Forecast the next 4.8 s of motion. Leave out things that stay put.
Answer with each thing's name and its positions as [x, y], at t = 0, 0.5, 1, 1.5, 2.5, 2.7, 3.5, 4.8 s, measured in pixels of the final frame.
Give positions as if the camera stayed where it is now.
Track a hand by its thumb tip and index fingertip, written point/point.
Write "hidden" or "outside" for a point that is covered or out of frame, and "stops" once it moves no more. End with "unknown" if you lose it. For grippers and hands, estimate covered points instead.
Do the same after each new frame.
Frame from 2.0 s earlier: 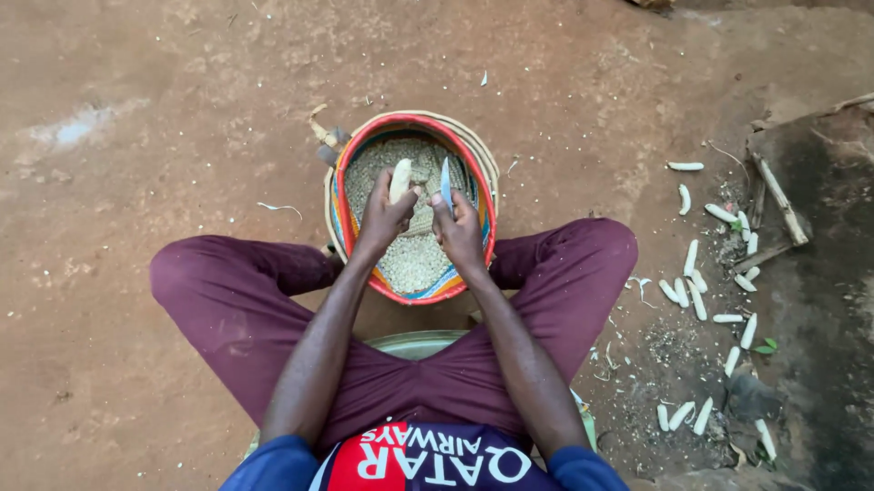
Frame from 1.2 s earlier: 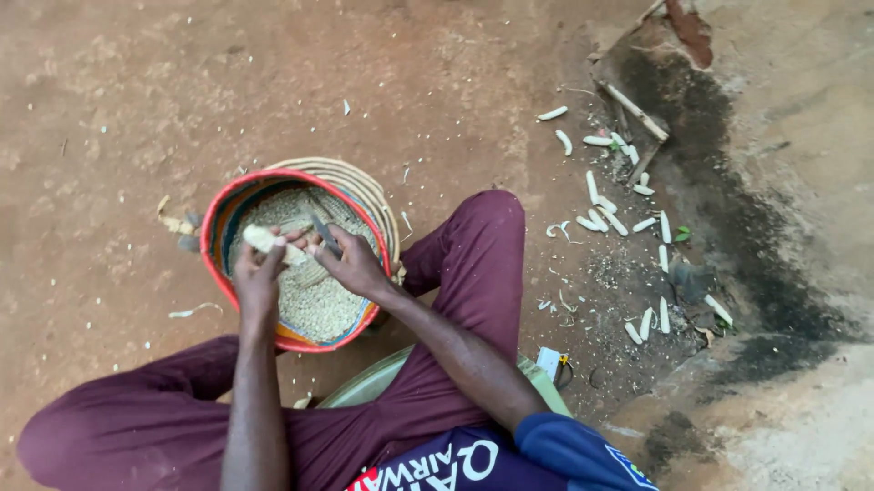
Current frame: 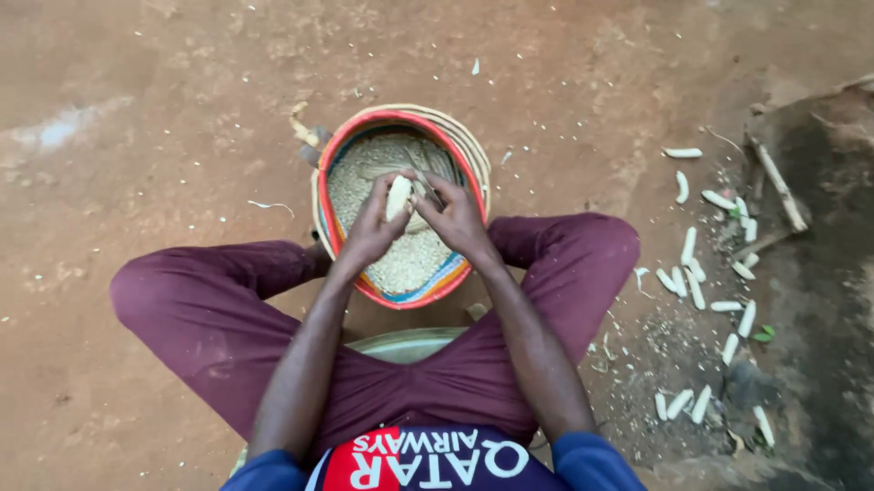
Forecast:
small kitchen knife: [426, 185] [434, 164] [436, 168] [433, 168] [425, 170] [425, 169] [424, 169] [399, 191]
short white maize cob: [399, 196] [390, 188] [386, 195] [387, 185] [376, 183] [370, 186] [382, 184] [374, 188]
left hand: [414, 205]/[409, 171] [400, 192]/[394, 169] [393, 190]/[396, 188] [395, 185]/[396, 171] [391, 188]/[392, 178] [389, 194]/[386, 181] [400, 192]/[396, 169] [362, 166]/[377, 160]
right hand: [406, 195]/[404, 173] [423, 187]/[413, 174] [426, 185]/[420, 177] [418, 184]/[417, 183] [417, 189]/[409, 187] [417, 187]/[410, 187] [416, 187]/[408, 187] [382, 203]/[386, 208]

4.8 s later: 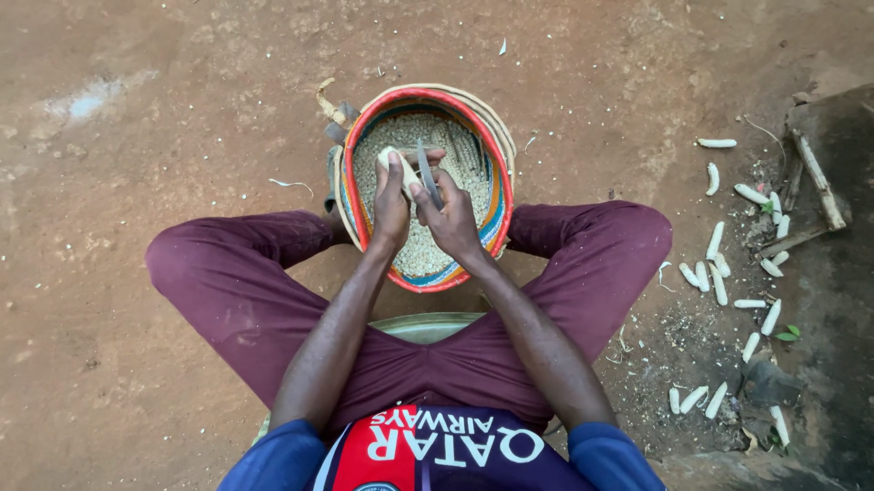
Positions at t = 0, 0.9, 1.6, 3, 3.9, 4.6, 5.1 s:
small kitchen knife: [427, 175] [472, 144] [429, 164] hidden [541, 133] [545, 143] [528, 154]
short white maize cob: [402, 170] [438, 208] [416, 172] hidden hidden hidden hidden
left hand: [391, 147]/[406, 142] [441, 201]/[437, 198] [412, 177]/[417, 165] [291, 154]/[303, 144] [412, 153]/[421, 148] [446, 264]/[442, 226] [406, 186]/[389, 158]
right hand: [410, 187]/[413, 191] [458, 159]/[455, 158] [431, 182]/[429, 181] [647, 189]/[627, 169] [516, 147]/[506, 149] [522, 153]/[514, 151] [504, 159]/[498, 156]

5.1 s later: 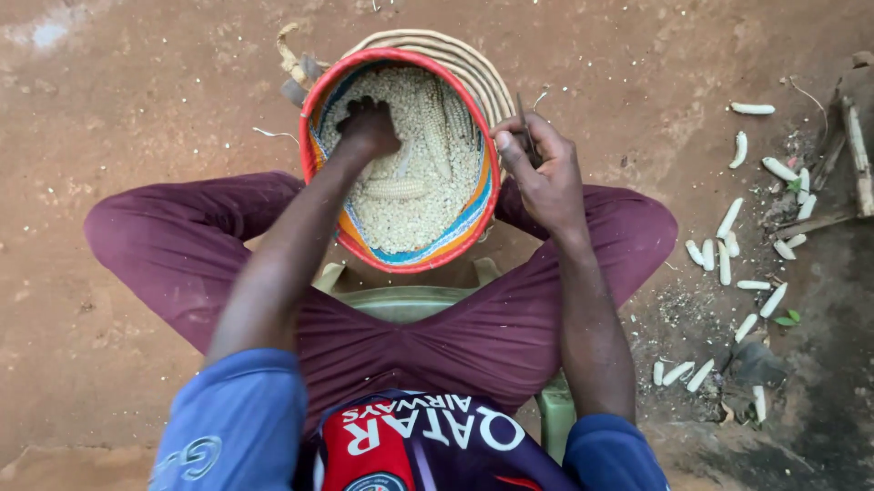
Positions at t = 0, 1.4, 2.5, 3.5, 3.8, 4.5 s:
small kitchen knife: [526, 130] [534, 152] hidden [433, 155] [418, 159] [384, 170]
long white maize cob: [459, 120] hidden [404, 152] [399, 156] [386, 160] [368, 163]
left hand: [399, 145]/[382, 110] [488, 127]/[452, 100] [405, 140]/[398, 99] [388, 121]/[389, 110] [358, 111]/[393, 103] [363, 110]/[378, 112]
right hand: [497, 135]/[491, 129] [505, 143]/[503, 145] [442, 168]/[437, 152] [437, 166]/[425, 164] [428, 174]/[415, 169] [386, 195]/[391, 208]

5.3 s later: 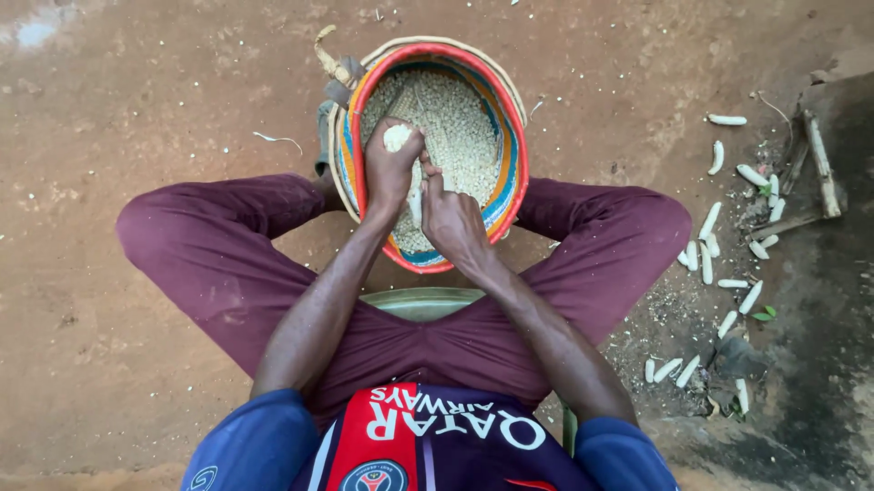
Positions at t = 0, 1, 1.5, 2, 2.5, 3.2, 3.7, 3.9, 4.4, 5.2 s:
small kitchen knife: hidden hidden [432, 167] [430, 168] [429, 170] [431, 166] [422, 177] [428, 176] [424, 181] [421, 183]
left hand: [426, 134]/[417, 135] [419, 136]/[413, 133] [414, 122]/[440, 143] [436, 138]/[429, 149] [416, 116]/[433, 146] [428, 130]/[424, 139] [411, 122]/[424, 143] [440, 136]/[434, 146] [399, 112]/[413, 133] [393, 107]/[411, 127]
right hand: [423, 189]/[430, 185] [432, 209]/[431, 193] [437, 181]/[433, 194] [437, 183]/[438, 178] [431, 187]/[430, 193] [432, 177]/[423, 186] [424, 197]/[426, 211] [425, 200]/[431, 195] [426, 200]/[428, 212] [428, 206]/[429, 218]

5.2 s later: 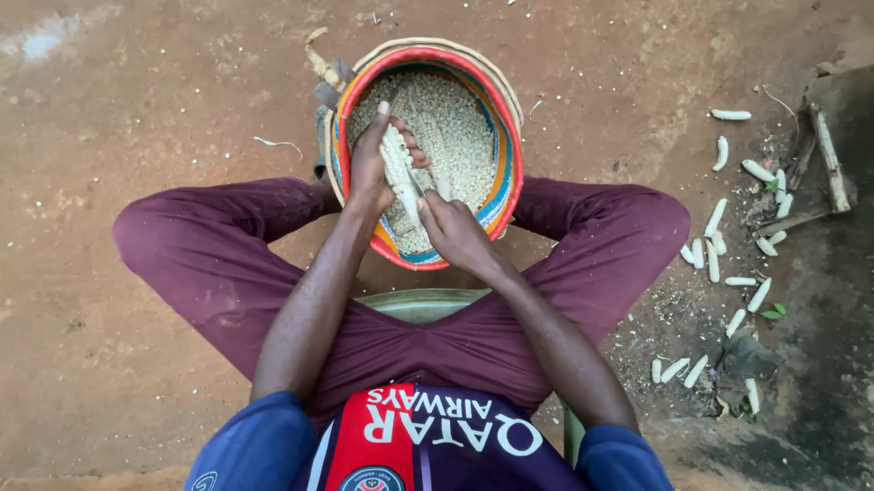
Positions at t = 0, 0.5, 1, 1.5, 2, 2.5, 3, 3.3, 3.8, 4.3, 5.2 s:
small kitchen knife: [414, 183] [411, 186] [416, 183] [411, 178] [428, 173] [423, 176] [418, 179] [418, 172] [416, 158] [412, 155] hidden
left hand: [385, 107]/[403, 127] [368, 111]/[388, 123] [388, 106]/[404, 127] [389, 115]/[400, 128] [423, 131]/[414, 127] [416, 133]/[411, 137] [401, 126]/[397, 126] [400, 128]/[399, 135] [376, 112]/[406, 127] [401, 122]/[406, 135] [422, 124]/[420, 139]
right hand: [421, 205]/[422, 218] [411, 199]/[410, 230] [417, 206]/[422, 205] [406, 203]/[411, 210] [427, 192]/[424, 200] [425, 200]/[425, 200] [427, 200]/[422, 216] [432, 208]/[428, 198] [423, 183]/[421, 188] [418, 180]/[427, 168] [418, 181]/[425, 168]

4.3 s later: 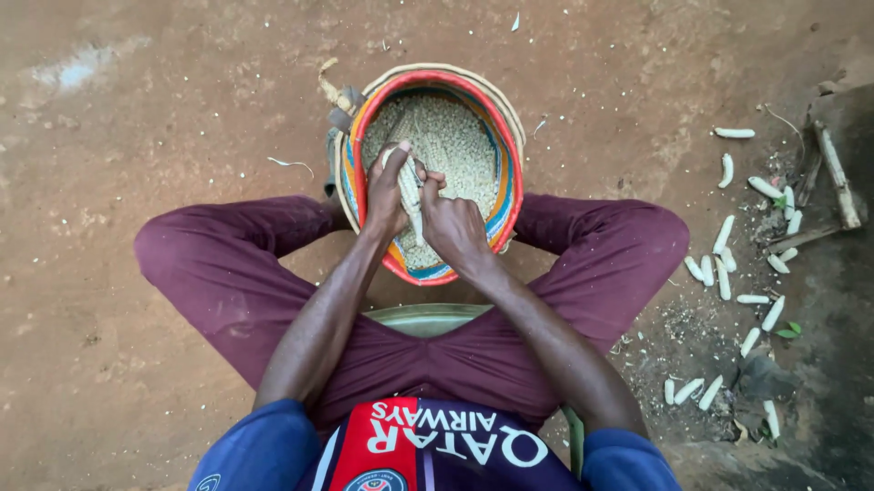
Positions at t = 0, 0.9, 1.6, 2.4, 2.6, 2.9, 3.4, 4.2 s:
small kitchen knife: [417, 175] hidden hidden [434, 188] [447, 173] [459, 163] stops
left hand: [407, 144]/[412, 156] [426, 146]/[424, 160] [415, 147]/[419, 162] [418, 148]/[406, 142] [425, 152]/[413, 139] [439, 161]/[420, 138] [423, 152]/[432, 155] [434, 156]/[424, 153]
right hand: [422, 198]/[431, 187] [422, 199]/[429, 187] [417, 205]/[421, 203] [420, 209]/[429, 203] [447, 184]/[447, 187] [456, 176]/[456, 181] stops

